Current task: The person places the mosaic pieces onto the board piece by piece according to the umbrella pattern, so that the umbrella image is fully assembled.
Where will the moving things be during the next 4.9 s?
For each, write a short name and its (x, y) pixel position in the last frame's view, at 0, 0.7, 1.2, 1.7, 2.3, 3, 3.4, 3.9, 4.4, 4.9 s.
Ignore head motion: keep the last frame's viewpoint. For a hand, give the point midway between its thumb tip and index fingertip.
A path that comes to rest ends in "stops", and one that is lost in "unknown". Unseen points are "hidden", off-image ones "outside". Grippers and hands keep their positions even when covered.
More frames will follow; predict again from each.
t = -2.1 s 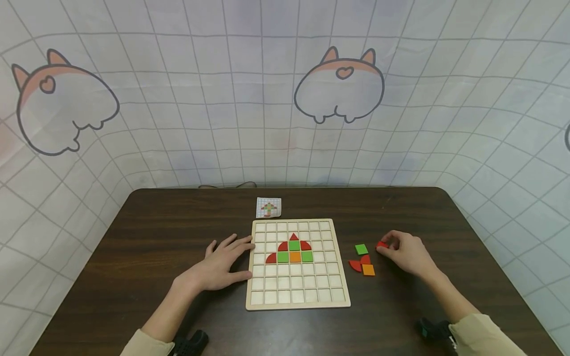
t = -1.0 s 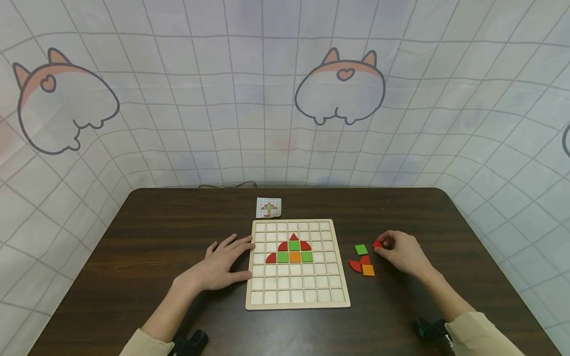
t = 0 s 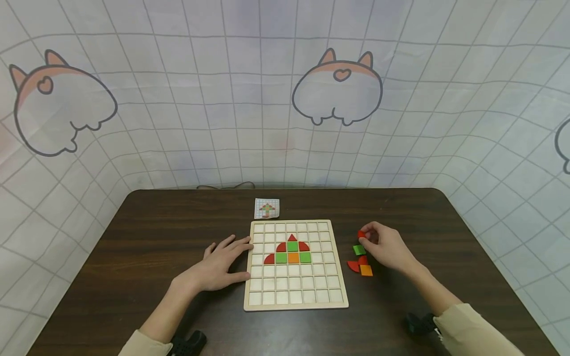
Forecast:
red quarter-circle tile: (362, 234) (336, 243) (327, 251) (322, 257) (316, 258) stops
right hand: (357, 235) (331, 243) (322, 250) (319, 255) (314, 257) (327, 252) (349, 245) (356, 246) stops

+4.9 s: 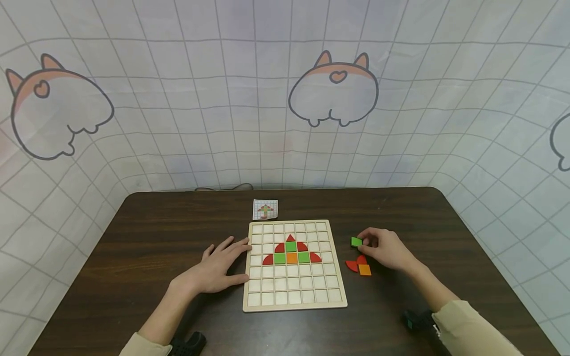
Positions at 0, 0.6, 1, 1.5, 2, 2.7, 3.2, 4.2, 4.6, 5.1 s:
green square tile: (356, 242) (348, 244) (339, 249) (327, 251) (314, 258) (301, 267) (296, 270) (292, 270) stops
right hand: (355, 242) (347, 243) (338, 247) (327, 250) (315, 256) (302, 265) (297, 267) (294, 269) (298, 269) (320, 266)

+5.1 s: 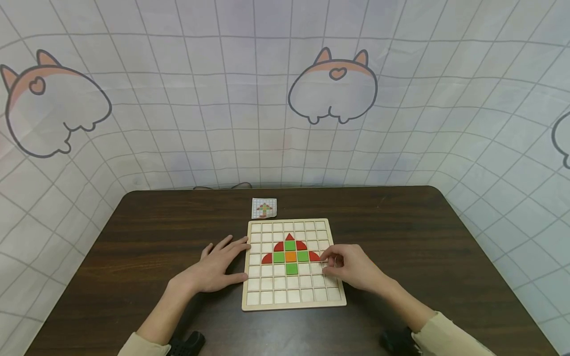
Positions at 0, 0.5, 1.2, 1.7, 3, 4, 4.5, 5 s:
orange square tile: hidden hidden (365, 269) (369, 269) (356, 264) (335, 266) (323, 268) (311, 272)
right hand: (320, 264) (345, 261) (362, 260) (366, 266) (355, 262) (335, 263) (323, 265) (311, 270)

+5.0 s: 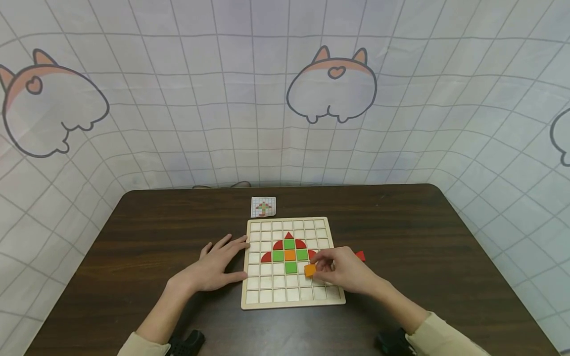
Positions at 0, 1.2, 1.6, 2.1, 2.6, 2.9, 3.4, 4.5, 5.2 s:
orange square tile: (310, 270) (295, 279) stops
right hand: (310, 268) (295, 277) (293, 278) (295, 279) (309, 272) (320, 267) (343, 254) (357, 249) (358, 248)

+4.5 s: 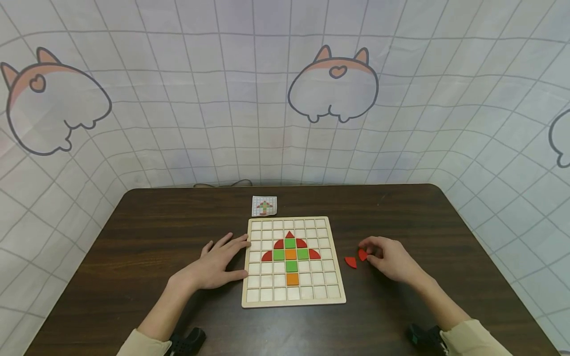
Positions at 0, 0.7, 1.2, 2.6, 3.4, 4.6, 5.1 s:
red quarter-circle tile: (362, 254) (362, 252) (360, 253) (336, 263) (307, 278) (292, 291) (293, 291)
right hand: (359, 250) (359, 249) (357, 249) (332, 262) (303, 277) (289, 289) (290, 288)

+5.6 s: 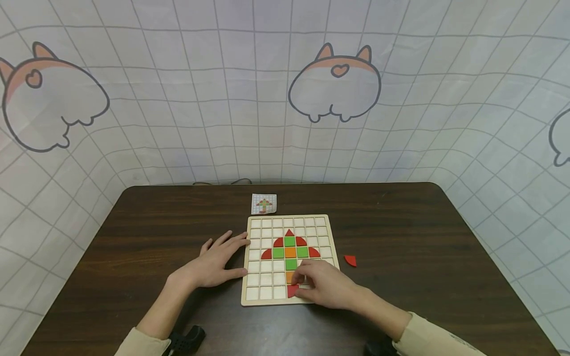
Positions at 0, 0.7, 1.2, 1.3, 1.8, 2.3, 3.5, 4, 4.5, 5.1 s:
red quarter-circle tile: (351, 260) (351, 260) (351, 260) (351, 260) (351, 261) (350, 260) (310, 272) (294, 283) (286, 289) (281, 291)
right hand: (293, 285) (328, 265) (350, 253) (352, 253) (352, 258) (348, 259) (310, 270) (295, 281) (287, 287) (282, 289)

